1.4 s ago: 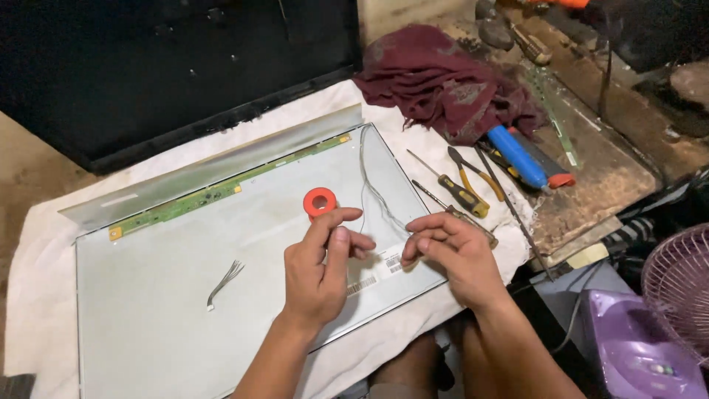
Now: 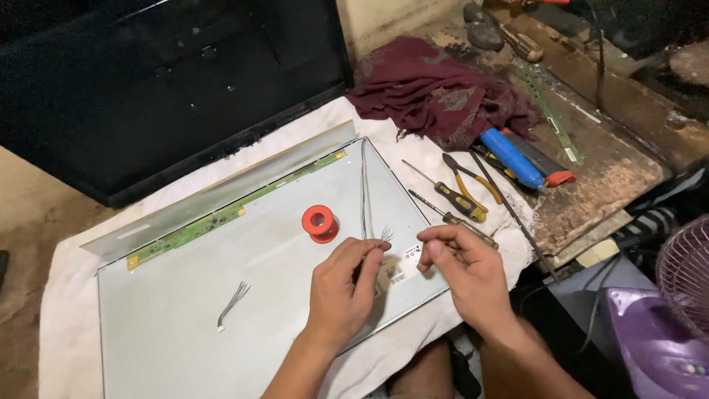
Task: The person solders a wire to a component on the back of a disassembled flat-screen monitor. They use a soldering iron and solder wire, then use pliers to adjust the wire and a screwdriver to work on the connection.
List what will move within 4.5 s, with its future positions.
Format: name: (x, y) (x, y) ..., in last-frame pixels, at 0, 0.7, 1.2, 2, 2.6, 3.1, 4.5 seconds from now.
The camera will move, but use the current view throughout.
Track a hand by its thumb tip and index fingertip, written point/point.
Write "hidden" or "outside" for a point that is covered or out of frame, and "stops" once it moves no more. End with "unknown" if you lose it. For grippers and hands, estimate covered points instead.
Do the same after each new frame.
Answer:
thin gray wire bundle: (367, 204) (366, 210) (368, 214) (355, 206) (350, 212) (340, 213) (338, 212)
yellow-handled cutting pliers: (466, 176) (466, 176) (466, 176) (466, 176) (465, 183) (534, 212) (405, 264)
left hand: (376, 253)/(387, 247) (378, 262)/(386, 264) (379, 259)/(389, 263) (365, 257)/(377, 257) (373, 266)/(380, 260) (365, 260)/(375, 255) (362, 255)/(372, 256)
right hand: (431, 243)/(421, 239) (398, 261)/(395, 238) (400, 258)/(400, 249) (450, 213)/(450, 196) (471, 195)/(474, 176) (530, 200)/(516, 187) (399, 273)/(400, 262)

